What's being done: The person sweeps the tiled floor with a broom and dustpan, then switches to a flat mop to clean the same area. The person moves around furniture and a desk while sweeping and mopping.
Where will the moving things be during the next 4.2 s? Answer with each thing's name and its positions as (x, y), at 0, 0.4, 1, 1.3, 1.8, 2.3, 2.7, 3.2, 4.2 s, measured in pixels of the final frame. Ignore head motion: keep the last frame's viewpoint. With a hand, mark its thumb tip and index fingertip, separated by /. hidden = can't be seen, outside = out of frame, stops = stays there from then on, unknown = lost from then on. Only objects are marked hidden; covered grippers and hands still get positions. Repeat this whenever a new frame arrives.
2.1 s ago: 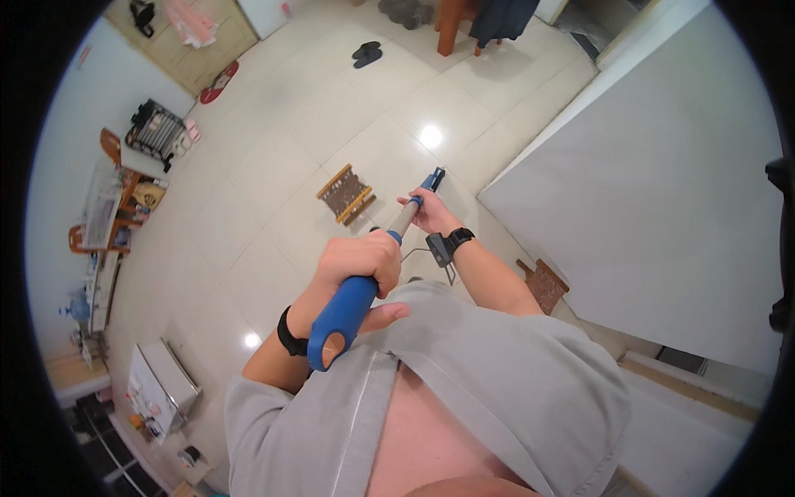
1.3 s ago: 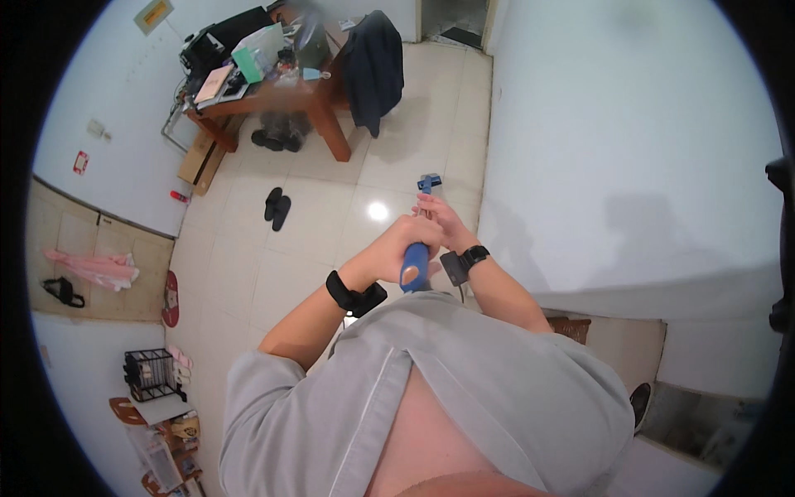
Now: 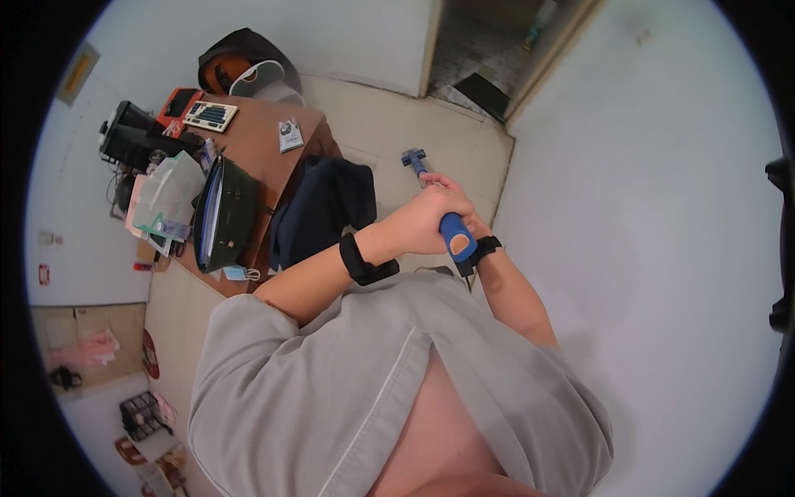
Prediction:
blue flat mop: (436, 199) (406, 76) outside outside outside (220, 13) (199, 28) (201, 35) (230, 1)
left hand: (465, 232)/(447, 223) (440, 83)/(429, 78) outside outside outside outside outside (208, 5)/(203, 6) outside
right hand: (428, 187)/(419, 178) (403, 94)/(398, 86) (355, 13)/(350, 14) (316, 1)/(313, 2) (265, 11)/(260, 12) (223, 34)/(227, 33) (201, 52)/(205, 50) (205, 60)/(208, 57) (235, 22)/(236, 19)

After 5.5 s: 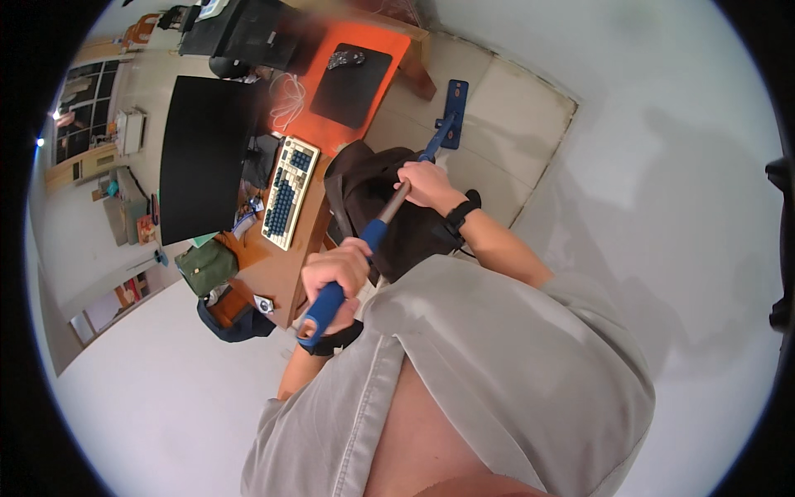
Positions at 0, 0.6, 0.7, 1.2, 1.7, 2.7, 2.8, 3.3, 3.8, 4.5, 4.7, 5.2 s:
blue flat mop: (396, 201) (503, 243) (494, 253) (394, 273) (400, 276) (408, 363) (402, 367) (393, 398) (366, 407) (297, 376) (298, 377) (339, 414)
left hand: (364, 304)/(347, 296) (447, 375)/(462, 338) (432, 389)/(449, 351) (357, 394)/(354, 365) (361, 385)/(348, 370) (358, 428)/(367, 423) (354, 430)/(361, 426) (350, 451)/(358, 451) (331, 464)/(334, 453) (270, 428)/(266, 418) (266, 422)/(265, 414) (310, 454)/(310, 447)
right hand: (397, 187)/(408, 185) (489, 207)/(501, 212) (480, 218)/(493, 221) (395, 232)/(407, 230) (406, 240)/(413, 236) (419, 320)/(426, 322) (414, 325)/(421, 326) (398, 359)/(408, 361) (369, 367)/(381, 369) (317, 343)/(321, 341) (316, 347)/(320, 345) (354, 378)/(358, 383)

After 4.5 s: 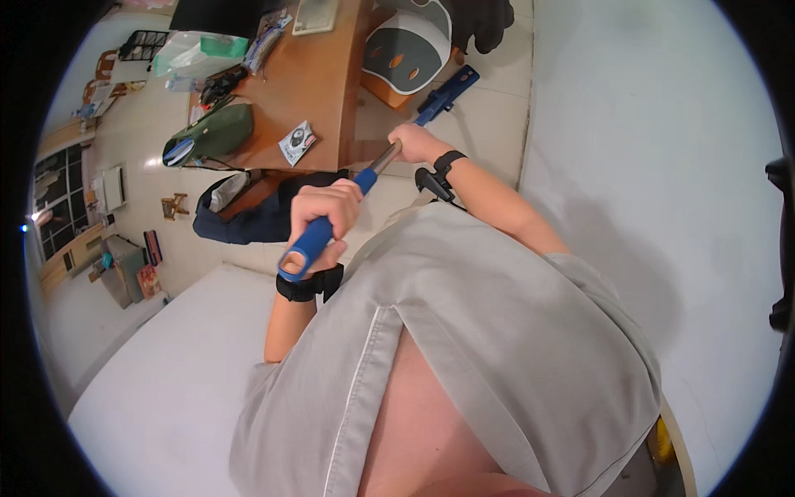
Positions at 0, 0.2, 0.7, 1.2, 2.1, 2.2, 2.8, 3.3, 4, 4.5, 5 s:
blue flat mop: (385, 158) (384, 174) (493, 201) (488, 250) (307, 266) (310, 265) (400, 293) (455, 359) (363, 320) (295, 254) (371, 340)
left hand: (352, 253)/(333, 234) (337, 264)/(331, 248) (487, 310)/(479, 279) (459, 386)/(469, 345) (248, 327)/(249, 324) (252, 327)/(252, 325) (353, 377)/(341, 361) (427, 427)/(430, 414) (281, 376)/(296, 371) (214, 285)/(216, 277) (324, 380)/(322, 368)
right hand: (393, 158)/(399, 149) (393, 169)/(399, 161) (474, 177)/(484, 179) (460, 219)/(476, 217) (331, 248)/(331, 238) (333, 247)/(333, 237) (398, 258)/(401, 252) (444, 315)/(451, 320) (360, 274)/(377, 277) (312, 236)/(320, 231) (385, 307)/(387, 309)

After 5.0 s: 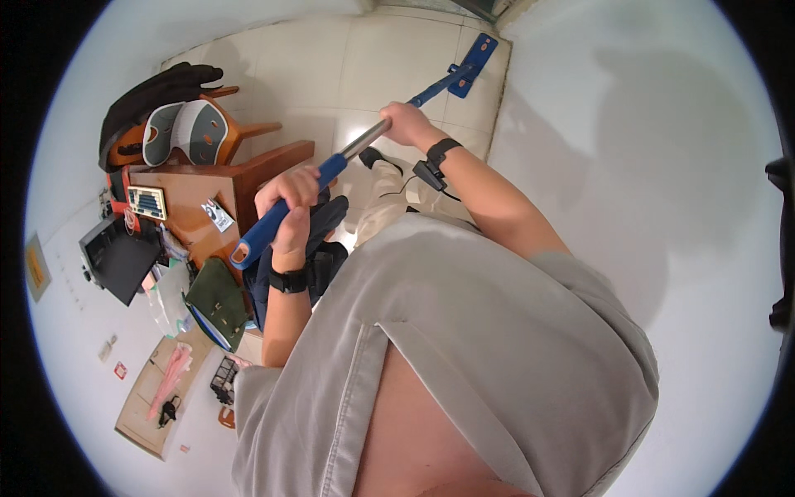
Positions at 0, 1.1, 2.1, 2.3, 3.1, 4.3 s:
blue flat mop: (365, 139) (289, 271) (327, 295) (380, 299) (355, 352) (391, 359)
left hand: (303, 209)/(296, 208) (281, 389)/(268, 367) (290, 372)/(288, 364) (363, 391)/(349, 381) (346, 425)/(345, 416) (375, 424)/(372, 419)
right hand: (379, 129)/(384, 127) (310, 243)/(312, 232) (351, 263)/(352, 257) (389, 255)/(398, 251) (349, 317)/(365, 307) (394, 314)/(402, 318)

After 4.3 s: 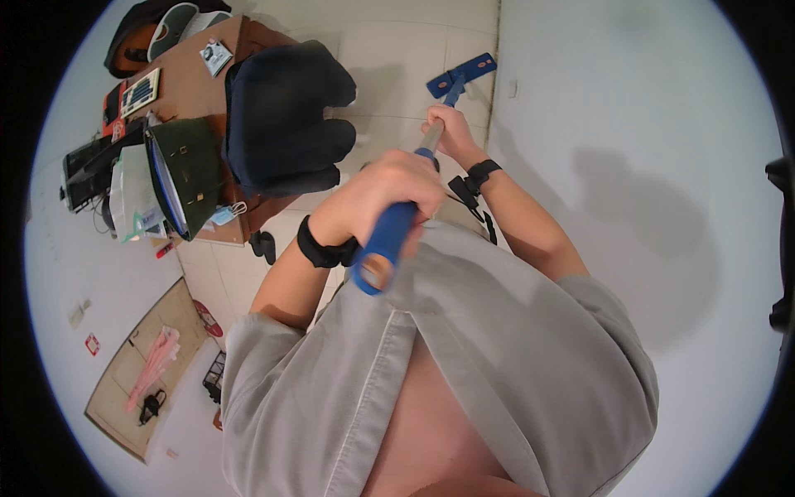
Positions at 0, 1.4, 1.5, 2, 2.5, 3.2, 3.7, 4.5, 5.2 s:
blue flat mop: (431, 137) (282, 273) (303, 271) (412, 295) (327, 340) (266, 333) (376, 291) (323, 362) (249, 361)
left hand: (410, 245)/(404, 213) (236, 344)/(237, 340) (260, 344)/(260, 340) (390, 391)/(391, 378) (310, 428)/(306, 410) (233, 382)/(238, 381) (356, 362)/(350, 362) (298, 429)/(299, 421) (229, 412)/(230, 409)
right hand: (424, 127)/(437, 127) (312, 245)/(310, 242) (330, 242)/(329, 238) (408, 246)/(417, 251) (333, 299)/(343, 296) (287, 309)/(287, 303) (384, 250)/(390, 250) (329, 326)/(335, 322) (264, 335)/(263, 330)

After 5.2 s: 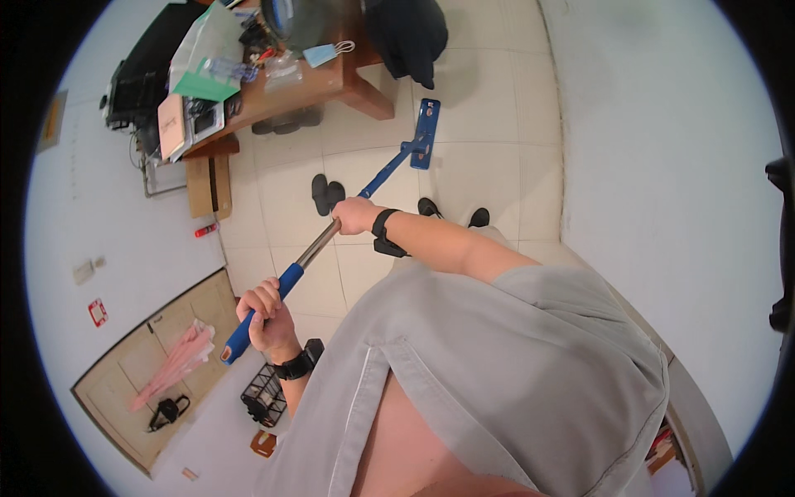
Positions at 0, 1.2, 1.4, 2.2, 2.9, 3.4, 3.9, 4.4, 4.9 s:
blue flat mop: (319, 244) (539, 270) (465, 292) (317, 318) (515, 319) (412, 366) (311, 358) (341, 371) (359, 424)
left hand: (259, 316)/(263, 317) (520, 404)/(533, 360) (441, 430)/(443, 384) (269, 380)/(270, 376) (484, 399)/(490, 395) (370, 455)/(376, 439) (266, 415)/(266, 410) (275, 424)/(274, 417) (264, 470)/(265, 461)
right hand: (344, 231)/(343, 226) (514, 234)/(524, 237) (442, 257)/(459, 254) (344, 300)/(342, 290) (513, 266)/(512, 276) (406, 339)/(419, 321) (326, 344)/(328, 329) (359, 349)/(361, 338) (389, 387)/(392, 381)

